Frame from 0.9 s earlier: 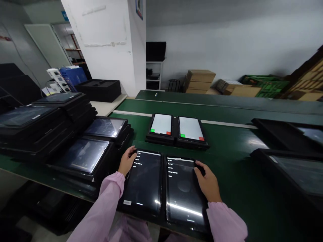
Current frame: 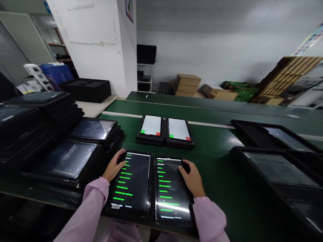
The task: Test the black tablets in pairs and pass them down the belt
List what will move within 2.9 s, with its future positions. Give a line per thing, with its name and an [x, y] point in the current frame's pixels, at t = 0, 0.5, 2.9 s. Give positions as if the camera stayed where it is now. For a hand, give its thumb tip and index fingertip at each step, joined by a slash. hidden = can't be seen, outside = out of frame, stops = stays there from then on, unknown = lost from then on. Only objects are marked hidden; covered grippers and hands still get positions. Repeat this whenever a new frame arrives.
black tray holding two tablets: [152, 186] [153, 185] [161, 158]
left hand: [125, 160]/[124, 149] [126, 159]/[124, 149] [115, 161]/[118, 153]
right hand: [181, 166]/[183, 161] [177, 168]/[180, 158] [210, 180]/[207, 168]

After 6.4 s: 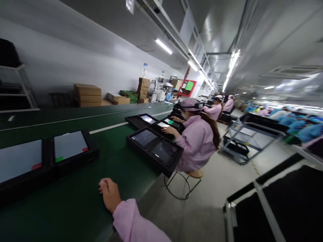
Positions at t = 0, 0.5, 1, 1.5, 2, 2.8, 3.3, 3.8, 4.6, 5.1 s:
right hand: [102, 180]/[100, 181] [99, 179]/[100, 180] [125, 210]/[123, 205] [89, 203]/[92, 191] [91, 199]/[94, 193] outside/[111, 216] [108, 229]/[114, 207] outside/[119, 209] [106, 228]/[115, 202] [104, 224]/[114, 200]

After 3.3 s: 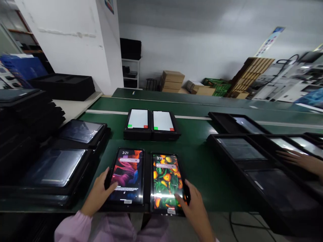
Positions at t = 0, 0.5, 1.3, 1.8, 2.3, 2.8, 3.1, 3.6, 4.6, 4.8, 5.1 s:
left hand: [114, 180]/[109, 167] [112, 193]/[110, 172] [118, 181]/[111, 166] [119, 178]/[111, 166] [115, 177]/[110, 167] unknown
right hand: [179, 192]/[184, 180] [181, 204]/[188, 185] [178, 189]/[185, 176] [177, 185]/[185, 175] [178, 184]/[184, 174] [172, 176]/[181, 165] [182, 176]/[185, 170] [184, 178]/[185, 170] [176, 178]/[184, 170] stops

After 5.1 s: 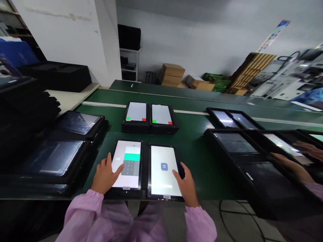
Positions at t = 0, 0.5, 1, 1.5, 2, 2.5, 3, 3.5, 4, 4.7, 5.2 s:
left hand: [122, 164]/[108, 153] [123, 160]/[108, 149] [164, 172]/[170, 163] [166, 170]/[174, 163] [160, 169]/[168, 162] [154, 169]/[162, 160] [148, 179]/[158, 170] [117, 164]/[119, 154] [124, 169]/[129, 158] [129, 175]/[140, 165] [105, 164]/[106, 156]
right hand: [175, 170]/[181, 163] [182, 160]/[181, 159] [178, 161]/[180, 157] [176, 159]/[179, 156] [177, 159]/[179, 156] [178, 159]/[179, 157] [166, 178]/[160, 171] [171, 169]/[168, 162] [181, 164]/[179, 158] [187, 163]/[186, 161] [187, 163]/[186, 161]

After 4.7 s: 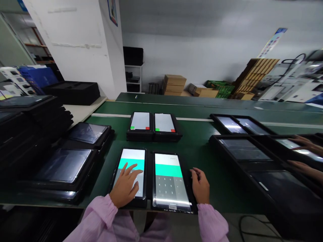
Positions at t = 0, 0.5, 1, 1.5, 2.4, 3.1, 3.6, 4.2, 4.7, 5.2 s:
left hand: [135, 182]/[145, 172] [113, 170]/[114, 163] [111, 171]/[112, 165] [112, 171]/[113, 166] [113, 172]/[114, 166] [116, 174]/[114, 164] [132, 175]/[140, 167] [120, 176]/[128, 167] [117, 182]/[123, 171] [114, 184]/[119, 173]
right hand: [193, 171]/[193, 169] [193, 171]/[192, 168] [185, 184]/[182, 177] [183, 184]/[181, 177] [177, 174]/[175, 168] [174, 174]/[173, 167] [144, 174]/[140, 166] [145, 174]/[143, 166] [144, 175]/[141, 166] [142, 176]/[140, 168]

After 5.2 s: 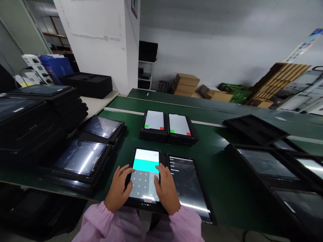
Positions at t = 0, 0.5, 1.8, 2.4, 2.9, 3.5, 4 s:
left hand: [129, 181]/[134, 170] [130, 182]/[136, 170] [125, 172]/[126, 165] [124, 175]/[127, 168] [125, 176]/[127, 168] [124, 182]/[127, 171] [127, 182]/[133, 172]
right hand: [157, 176]/[155, 167] [153, 178]/[151, 168] [160, 182]/[156, 172] [160, 185]/[157, 175] [160, 184]/[157, 175] [144, 186]/[140, 175] [156, 175]/[155, 166]

